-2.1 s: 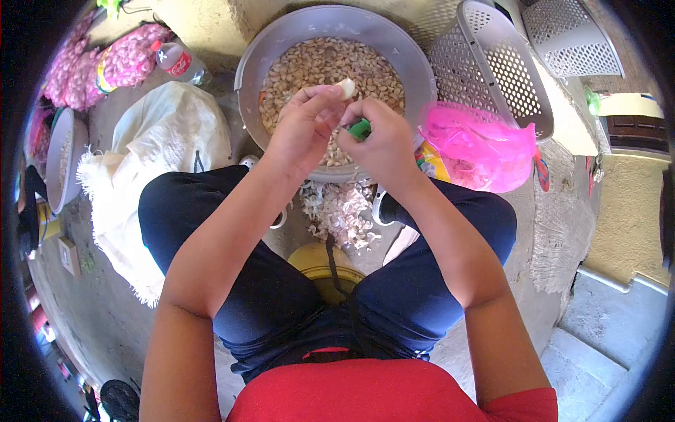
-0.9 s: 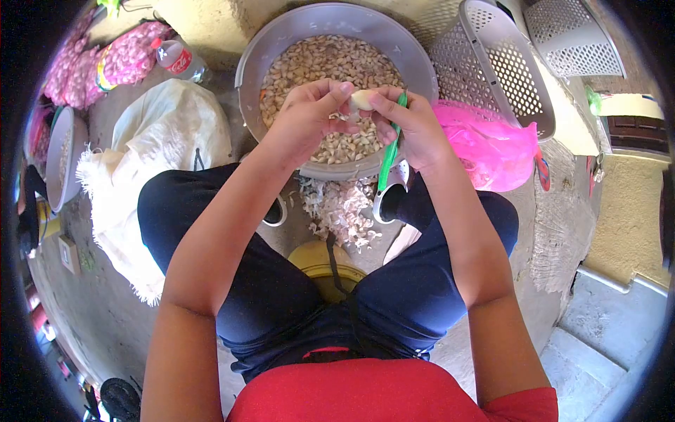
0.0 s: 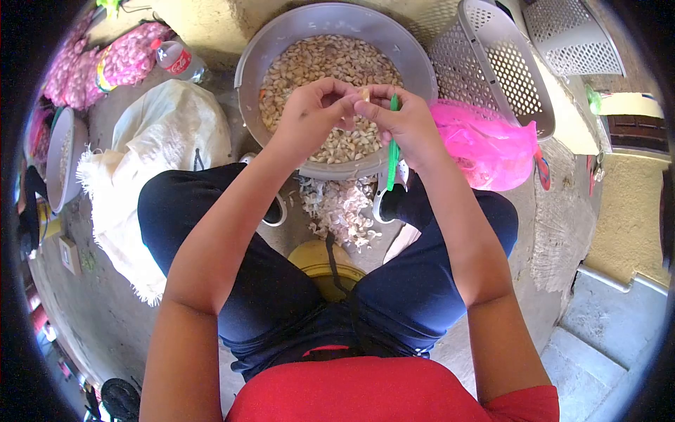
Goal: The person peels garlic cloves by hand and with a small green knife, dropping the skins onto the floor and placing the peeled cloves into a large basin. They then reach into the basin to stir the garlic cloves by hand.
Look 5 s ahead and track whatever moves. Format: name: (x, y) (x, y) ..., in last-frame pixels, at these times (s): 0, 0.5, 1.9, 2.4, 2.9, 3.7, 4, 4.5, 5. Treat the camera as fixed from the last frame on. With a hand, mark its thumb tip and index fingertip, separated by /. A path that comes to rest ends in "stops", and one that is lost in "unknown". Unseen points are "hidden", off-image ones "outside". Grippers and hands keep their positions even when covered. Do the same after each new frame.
small green knife: (393, 140) (398, 144) (412, 152) (481, 134) (410, 161) (370, 194) (367, 194) (393, 195) (500, 216)
pale garlic clove: (363, 96) (373, 100) (393, 111) hidden hidden hidden hidden hidden hidden
thin scrap of garlic skin: hidden (350, 90) (337, 100) (357, 116) (373, 133) hidden hidden hidden hidden
left hand: (355, 97)/(355, 101) (339, 83)/(342, 86) (351, 107)/(350, 104) (357, 116)/(356, 113) (382, 144)/(386, 122) (298, 117)/(291, 110) (301, 119)/(292, 116) (305, 126)/(297, 121) (311, 134)/(296, 133)
right hand: (358, 104)/(363, 97) (378, 98)/(367, 91) (404, 108)/(390, 105) (501, 87)/(494, 85) (383, 126)/(375, 122) (338, 207)/(335, 203) (333, 203)/(333, 200) (285, 249)/(282, 239) (278, 360)/(278, 342)

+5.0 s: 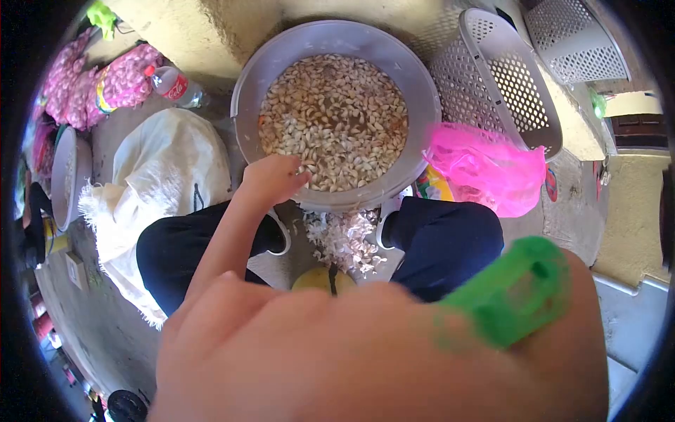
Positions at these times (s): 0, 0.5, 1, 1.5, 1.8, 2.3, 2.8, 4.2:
small green knife: (496, 301) (410, 207) (406, 206) (429, 157) (427, 142) (423, 135) (418, 142) (436, 158)
handful of unpeeled garlic cloves: hidden hidden hidden hidden hidden (347, 91) (346, 92) (356, 102)
left hand: (308, 175)/(292, 173) (304, 168)/(293, 168) (336, 113)/(334, 114) (349, 85)/(344, 77) (353, 97)/(347, 81) (349, 96)/(350, 89) (347, 80)/(350, 85) (368, 90)/(368, 92)
right hand: outside/(274, 418) (351, 229)/(349, 221) (370, 225)/(363, 213) (393, 177)/(383, 165) (394, 159)/(383, 151) (393, 149)/(381, 142) (389, 157)/(373, 150) (392, 170)/(386, 161)

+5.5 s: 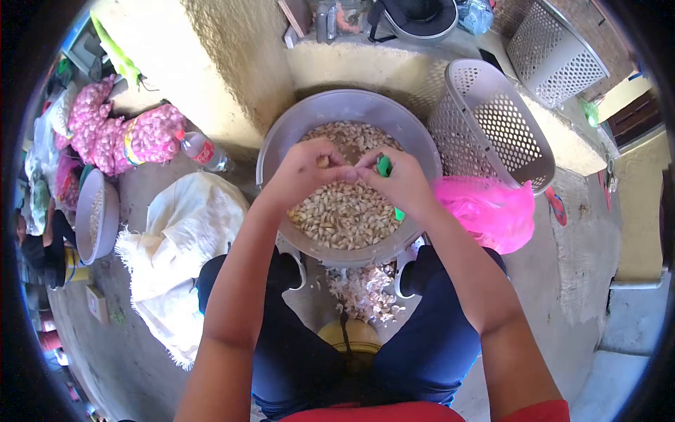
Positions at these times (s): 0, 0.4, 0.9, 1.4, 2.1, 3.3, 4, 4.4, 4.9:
small green knife: (388, 179) (378, 225) (352, 275) (399, 181) (419, 180) (401, 184) (396, 178) (397, 170) (392, 171)
long garlic clove: (350, 169) (350, 122) (367, 138) (374, 136) (391, 153) (385, 148) (391, 146) (383, 150) (381, 158)
handful of unpeeled garlic cloves: (323, 161) (327, 154) (344, 168) (337, 154) (348, 148) (348, 147) (348, 151) (348, 153) (351, 157)
left hand: (350, 177)/(338, 169) (333, 113)/(344, 129) (352, 129)/(362, 141) (366, 140)/(368, 130) (378, 154)/(373, 151) (374, 145)/(373, 147) (390, 164)/(392, 161) (373, 151)/(370, 146) (372, 159)/(368, 158)
right hand: (361, 173)/(364, 170) (365, 232)/(368, 224) (358, 283)/(360, 274) (393, 134)/(378, 143) (396, 160)/(398, 144) (388, 144)/(379, 149) (383, 157)/(385, 147) (376, 161)/(379, 146) (378, 169)/(378, 156)

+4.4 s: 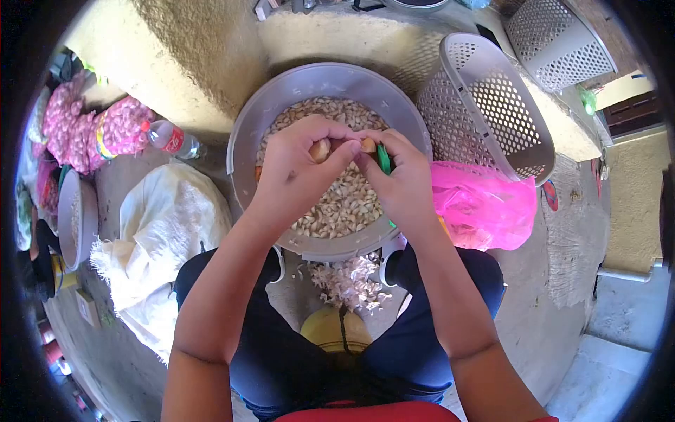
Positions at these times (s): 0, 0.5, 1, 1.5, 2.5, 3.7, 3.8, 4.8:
small green knife: (385, 169) (378, 170) (386, 184) (388, 187) (389, 193) (381, 197) (382, 195) (382, 202)
left hand: (353, 148)/(350, 140) (352, 156)/(347, 153) (345, 139)/(341, 144) (342, 151)/(339, 157) (343, 153)/(340, 142) (345, 143)/(345, 149) (347, 144)/(346, 150) (351, 139)/(351, 147)
right hand: (357, 158)/(362, 138) (360, 167)/(360, 150) (355, 163)/(352, 143) (377, 142)/(364, 129) (363, 154)/(357, 147) (369, 152)/(357, 143) (373, 149)/(359, 138) (374, 150)/(358, 148)

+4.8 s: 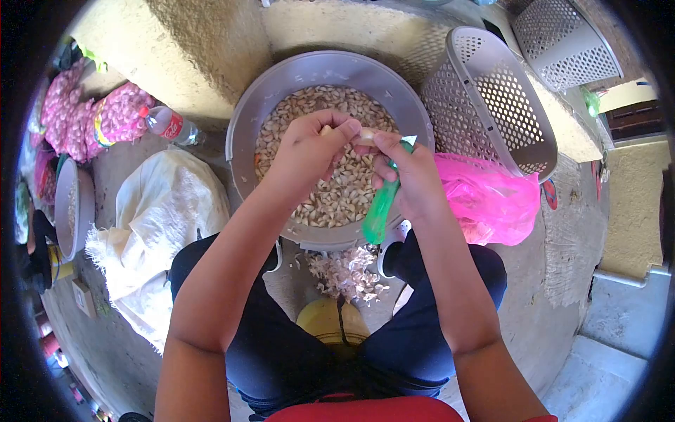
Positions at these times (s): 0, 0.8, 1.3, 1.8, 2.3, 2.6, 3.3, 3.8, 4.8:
small green knife: (387, 190) (390, 202) (403, 262) (375, 266) (379, 243) (382, 228) (395, 166) (400, 160) (403, 165)
long garlic clove: (366, 136) (333, 91) (343, 100) (348, 107) (354, 114) (353, 116) (363, 111) (366, 109) (365, 103)
handful of unpeeled garlic cloves: (326, 131) (289, 130) (297, 134) (299, 140) (303, 143) (301, 145) (320, 121) (326, 125) (319, 149)
left hand: (357, 124)/(357, 133) (303, 79)/(308, 96) (315, 83)/(319, 102) (322, 88)/(325, 109) (327, 92)/(334, 111) (326, 98)/(334, 114) (354, 114)/(350, 126) (361, 122)/(355, 135) (343, 105)/(347, 120)
right hand: (381, 136)/(364, 134) (358, 178)/(367, 176) (363, 287)/(351, 276) (335, 254)/(333, 261) (363, 268)/(362, 267) (350, 174)/(345, 172) (375, 116)/(369, 105) (376, 115)/(379, 101) (368, 128)/(376, 116)

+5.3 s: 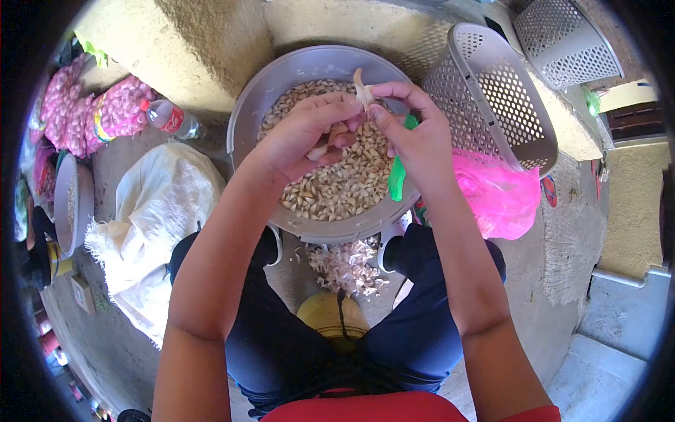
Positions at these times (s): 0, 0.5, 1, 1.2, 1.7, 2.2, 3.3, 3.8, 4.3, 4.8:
small green knife: (402, 156) (402, 152) (401, 159) (402, 159) (397, 155) (397, 166) (400, 171) (400, 185) (463, 159) (415, 176)
long garlic clove: (365, 97) (374, 101) (373, 108) (375, 105) (376, 102) (376, 106) (376, 110) (369, 134) hidden hidden
handful of unpeeled garlic cloves: (327, 141) hidden hidden hidden (328, 108) (323, 108) (333, 110) (304, 92) (309, 110) (314, 127)
papery pinkish garlic skin: hidden hidden hidden hidden hidden (340, 104) (351, 106) (348, 97) (364, 107) (378, 128)
left hand: (357, 104)/(356, 117) (367, 104)/(363, 126) (361, 108)/(368, 106) (357, 103)/(364, 100) (361, 103)/(359, 111) (361, 108)/(356, 116) (363, 109)/(359, 108) (332, 89)/(327, 97) (347, 98)/(345, 111) (335, 94)/(335, 100)
right hand: (372, 115)/(377, 98) (375, 113)/(382, 99) (367, 117)/(371, 106) (373, 110)/(378, 99) (374, 109)/(383, 95) (381, 111)/(379, 98) (368, 118)/(373, 112) (369, 136)/(361, 133) (479, 94)/(463, 90) (385, 134)/(381, 131)

